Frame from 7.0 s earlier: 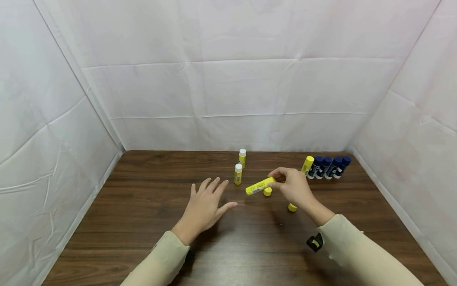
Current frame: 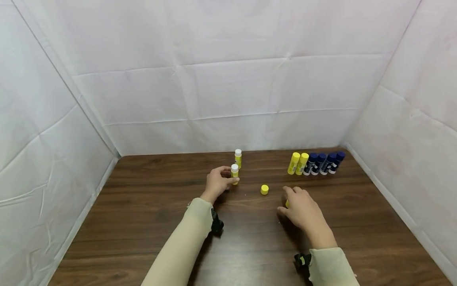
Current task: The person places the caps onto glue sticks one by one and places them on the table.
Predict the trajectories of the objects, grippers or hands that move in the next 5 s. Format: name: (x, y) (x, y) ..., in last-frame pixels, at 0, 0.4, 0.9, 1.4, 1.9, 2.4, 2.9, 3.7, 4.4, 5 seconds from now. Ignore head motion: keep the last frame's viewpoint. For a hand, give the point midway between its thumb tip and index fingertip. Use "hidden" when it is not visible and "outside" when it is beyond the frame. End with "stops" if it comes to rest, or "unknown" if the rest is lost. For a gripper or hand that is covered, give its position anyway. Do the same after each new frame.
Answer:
yellow glue stick: (235, 175) (234, 174) (233, 173) (232, 172) (228, 172) (222, 176) (222, 177) (223, 181) (224, 188) (227, 190)
yellow glue stick cap: (288, 203) (289, 203) (289, 203) (288, 204) (288, 205) (282, 204) (276, 195) (264, 188) (257, 189) (252, 189)
left hand: (238, 172) (239, 172) (238, 171) (236, 170) (232, 171) (227, 175) (227, 177) (225, 182) (227, 188) (230, 189)
right hand: (282, 196) (284, 196) (285, 197) (285, 200) (286, 203) (283, 202) (275, 193) (265, 186) (258, 186) (254, 186)

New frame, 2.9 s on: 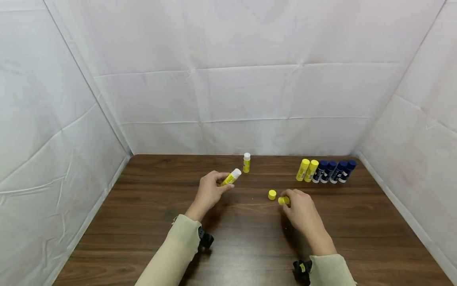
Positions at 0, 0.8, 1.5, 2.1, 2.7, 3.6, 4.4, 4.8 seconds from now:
yellow glue stick: (230, 179) (230, 183) (231, 190) (234, 192) (238, 193) stops
yellow glue stick cap: (283, 200) (272, 192) (264, 193) (259, 193) (256, 193) (253, 192) stops
left hand: (235, 179) (233, 185) (235, 190) (237, 191) stops
right hand: (283, 198) (273, 190) (266, 190) (261, 189) (258, 189) (255, 189) stops

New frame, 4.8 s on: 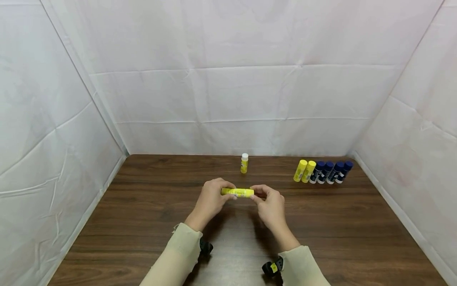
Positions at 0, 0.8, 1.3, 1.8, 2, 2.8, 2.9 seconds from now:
yellow glue stick: (236, 192) (239, 193) (240, 194) (240, 192) (241, 193) (251, 188) (254, 186)
yellow glue stick cap: (250, 192) (251, 194) (251, 195) (252, 193) (253, 193) (263, 186) (265, 184)
right hand: (252, 190) (253, 191) (252, 191) (253, 190) (254, 190) (262, 184) (265, 181)

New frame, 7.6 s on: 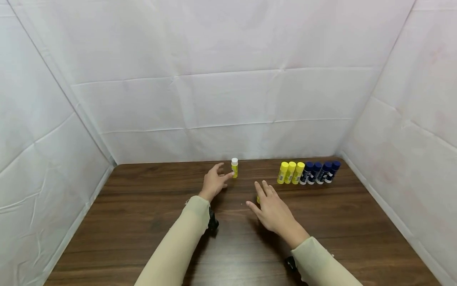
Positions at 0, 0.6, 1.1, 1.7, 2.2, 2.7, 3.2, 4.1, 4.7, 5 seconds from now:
yellow glue stick: (234, 168) (234, 168) (235, 168) (230, 167) (223, 165) (220, 169) (212, 178) (212, 188) (218, 194) (220, 197)
yellow glue stick cap: (258, 199) hidden hidden hidden hidden hidden (258, 200) (247, 194) (241, 192) (238, 195)
left hand: (231, 166) (233, 166) (237, 166) (234, 164) (228, 162) (224, 167) (216, 177) (216, 188) (218, 193) (220, 194)
right hand: (252, 190) (251, 196) (251, 197) (255, 198) (260, 199) (261, 200) (260, 198) (248, 191) (243, 189) (240, 191)

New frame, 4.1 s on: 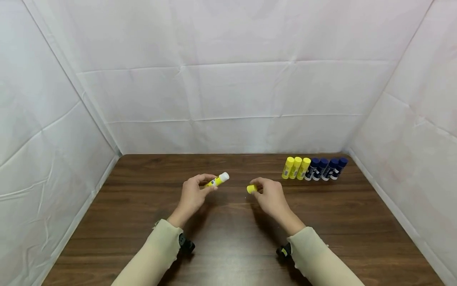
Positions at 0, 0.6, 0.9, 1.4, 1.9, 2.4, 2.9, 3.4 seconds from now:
yellow glue stick: (216, 182) (222, 188) (224, 190) (226, 192) (227, 193) (228, 194) (230, 195) (232, 197)
yellow glue stick cap: (251, 189) (245, 187) (242, 189) (241, 191) (241, 193) (238, 193) (239, 195) (242, 196)
left hand: (220, 181) (223, 187) (224, 188) (226, 189) (226, 191) (227, 192) (228, 194) (231, 194)
right hand: (252, 186) (247, 184) (244, 185) (243, 187) (242, 190) stops

